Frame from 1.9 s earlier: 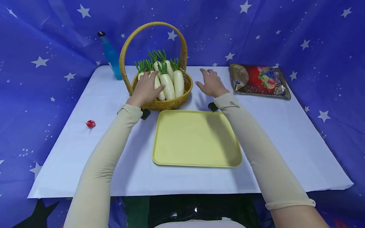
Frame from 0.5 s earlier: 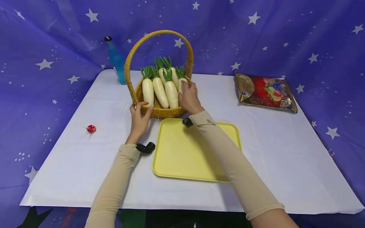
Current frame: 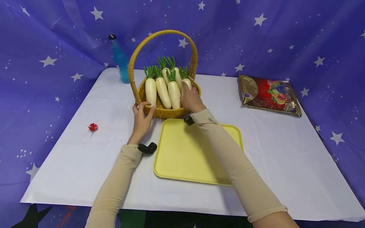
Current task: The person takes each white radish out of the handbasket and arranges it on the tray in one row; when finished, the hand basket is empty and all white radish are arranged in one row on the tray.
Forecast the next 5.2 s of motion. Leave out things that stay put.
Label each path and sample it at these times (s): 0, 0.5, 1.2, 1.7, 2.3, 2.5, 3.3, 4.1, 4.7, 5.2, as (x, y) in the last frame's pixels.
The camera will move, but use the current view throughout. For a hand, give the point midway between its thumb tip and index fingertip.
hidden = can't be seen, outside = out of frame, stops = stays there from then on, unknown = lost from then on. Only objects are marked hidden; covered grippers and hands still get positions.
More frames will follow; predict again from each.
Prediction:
white radish with green top: (186, 87) (186, 86) (183, 87) (181, 90) (184, 88) (184, 93) (165, 146) (163, 150) (168, 150) (168, 150)
right hand: (181, 88) (179, 92) (178, 92) (176, 91) (183, 83) (184, 88) (163, 142) (167, 143) (167, 127) (176, 91)

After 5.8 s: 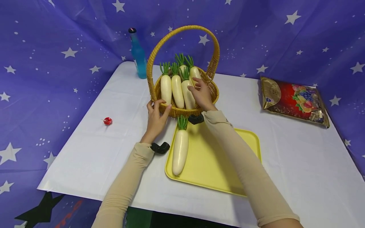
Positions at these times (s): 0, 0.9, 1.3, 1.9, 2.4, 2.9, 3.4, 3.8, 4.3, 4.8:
white radish with green top: (188, 94) (188, 94) (187, 94) (189, 92) (190, 89) (200, 103) (202, 150) (195, 152) stops
right hand: (189, 81) (184, 88) (185, 88) (185, 84) (191, 79) (203, 92) (203, 139) (196, 144) (196, 146) (196, 141)

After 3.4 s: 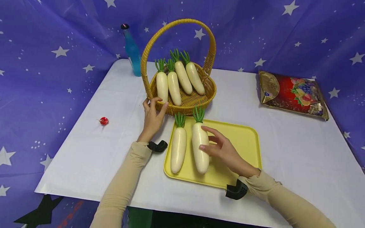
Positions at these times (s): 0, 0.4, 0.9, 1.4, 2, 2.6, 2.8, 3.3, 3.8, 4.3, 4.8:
white radish with green top: (200, 148) (194, 150) stops
right hand: (201, 136) (193, 141) (194, 144) (194, 139) (188, 118) (175, 83) (175, 75) (178, 72) (174, 81) (174, 83) (174, 84)

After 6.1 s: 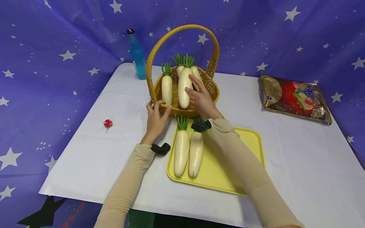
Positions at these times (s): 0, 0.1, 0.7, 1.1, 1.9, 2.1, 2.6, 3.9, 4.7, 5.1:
white radish with green top: (184, 87) (190, 88) (210, 120) (213, 146) (211, 158) stops
right hand: (188, 80) (192, 82) (214, 115) (214, 142) (212, 152) (211, 155) (212, 153) (203, 87) (199, 64) (196, 72)

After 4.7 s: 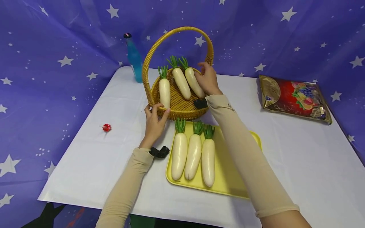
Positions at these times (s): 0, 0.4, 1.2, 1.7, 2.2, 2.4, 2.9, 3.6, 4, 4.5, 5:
white radish with green top: (194, 83) (192, 82) (190, 85) (189, 88) (199, 96) (209, 111) (224, 148) (221, 166) (217, 167) (215, 170) (215, 170)
right hand: (196, 67) (194, 75) (191, 84) (190, 81) (200, 91) (211, 107) (223, 144) (221, 160) (223, 157) (222, 142) (218, 116)

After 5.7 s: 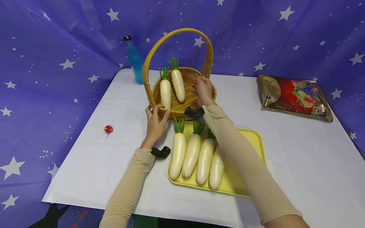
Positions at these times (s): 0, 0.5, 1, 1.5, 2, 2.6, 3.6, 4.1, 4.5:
white radish with green top: (178, 85) (178, 85) (178, 84) (174, 85) (174, 89) (177, 91) (214, 119) (239, 159) (236, 167)
right hand: (195, 76) (187, 75) (178, 78) (173, 84) (171, 88) (174, 86) (214, 116) (237, 156) (232, 164)

